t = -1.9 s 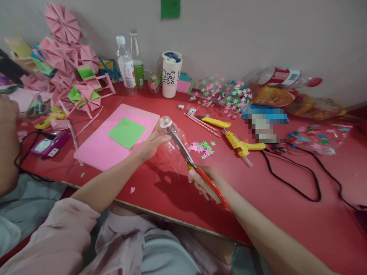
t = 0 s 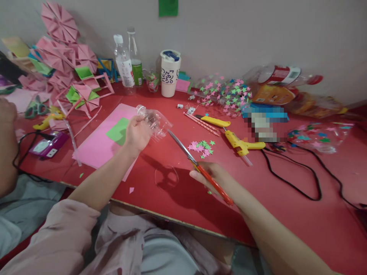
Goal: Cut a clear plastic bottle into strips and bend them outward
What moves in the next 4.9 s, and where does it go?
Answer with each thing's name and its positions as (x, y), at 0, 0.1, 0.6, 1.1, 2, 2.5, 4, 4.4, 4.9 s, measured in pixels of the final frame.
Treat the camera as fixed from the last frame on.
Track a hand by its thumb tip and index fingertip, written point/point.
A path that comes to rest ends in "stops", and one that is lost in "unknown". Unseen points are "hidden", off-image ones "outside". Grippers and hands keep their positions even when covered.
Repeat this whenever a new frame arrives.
clear plastic bottle top: (155, 123) (155, 123) (159, 124) (160, 125) (160, 124) (161, 125) (169, 134) stops
red-handled scissors: (197, 165) (196, 166) (194, 168) stops
left hand: (143, 115)/(151, 113) (142, 115)/(150, 112) (147, 109)/(155, 114) (149, 110)/(156, 115) (148, 109)/(155, 114) (150, 109)/(157, 115) (162, 118)/(165, 120) (161, 118)/(167, 120) (160, 123)/(170, 119)
right hand: (184, 171)/(200, 177) (183, 172)/(200, 179) (183, 173)/(195, 182) (183, 171)/(195, 182) (181, 171)/(194, 183) stops

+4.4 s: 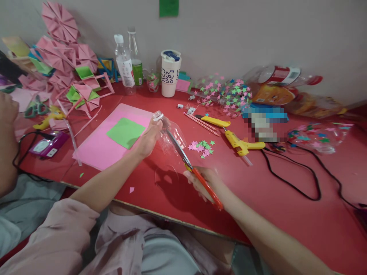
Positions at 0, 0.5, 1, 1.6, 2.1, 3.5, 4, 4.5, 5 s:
clear plastic bottle top: (169, 134) (170, 135) (171, 137) (170, 137) (167, 133) (159, 125) (159, 125) (159, 124) (162, 127)
left hand: (161, 118)/(167, 120) (160, 123)/(170, 119) (162, 124)/(170, 122) (164, 128)/(173, 122) (161, 119)/(165, 118) (149, 109)/(156, 114) (148, 109)/(156, 115) (147, 110)/(156, 114) (152, 112)/(159, 116)

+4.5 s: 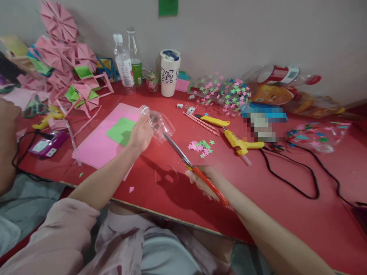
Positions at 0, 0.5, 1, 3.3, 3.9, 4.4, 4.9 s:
clear plastic bottle top: (158, 124) (161, 126) (164, 129) (169, 136) (169, 135) (170, 136) (165, 131)
left hand: (147, 109)/(155, 114) (151, 112)/(158, 116) (156, 112)/(161, 118) (163, 123)/(167, 124) (164, 129)/(172, 119) (164, 129)/(170, 121) (157, 115)/(163, 118)

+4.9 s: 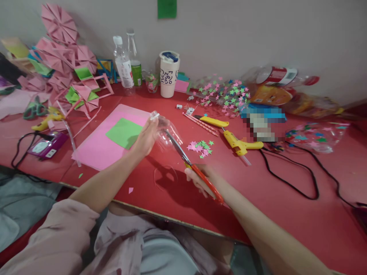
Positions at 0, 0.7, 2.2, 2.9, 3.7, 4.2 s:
clear plastic bottle top: (165, 131) (153, 125) (158, 126) (160, 127) (162, 129) (166, 132)
left hand: (157, 116)/(163, 119) (143, 109)/(150, 114) (151, 113)/(156, 117) (155, 115)/(157, 116) (159, 117)/(160, 119) (162, 121)/(162, 121)
right hand: (180, 167)/(191, 178) (183, 172)/(201, 178) (182, 168)/(192, 180) (181, 169)/(193, 180) (180, 170)/(194, 180) (181, 167)/(191, 178)

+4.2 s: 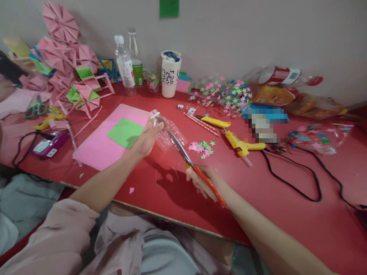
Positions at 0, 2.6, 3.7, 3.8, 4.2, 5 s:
clear plastic bottle top: (167, 132) hidden (163, 122) (163, 124) (165, 125) (168, 128)
red-handled scissors: (193, 167) (194, 165) (202, 160) (207, 160) (205, 167) (204, 169)
right hand: (182, 168)/(192, 179) (180, 166)/(193, 178) (190, 165)/(200, 176) (194, 165)/(204, 176) (193, 177)/(205, 180) (195, 175)/(203, 184)

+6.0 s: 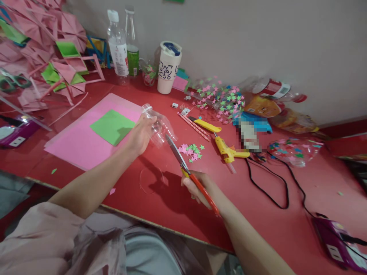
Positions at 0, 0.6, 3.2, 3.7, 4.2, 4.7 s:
clear plastic bottle top: (159, 126) (161, 128) hidden (166, 135) stops

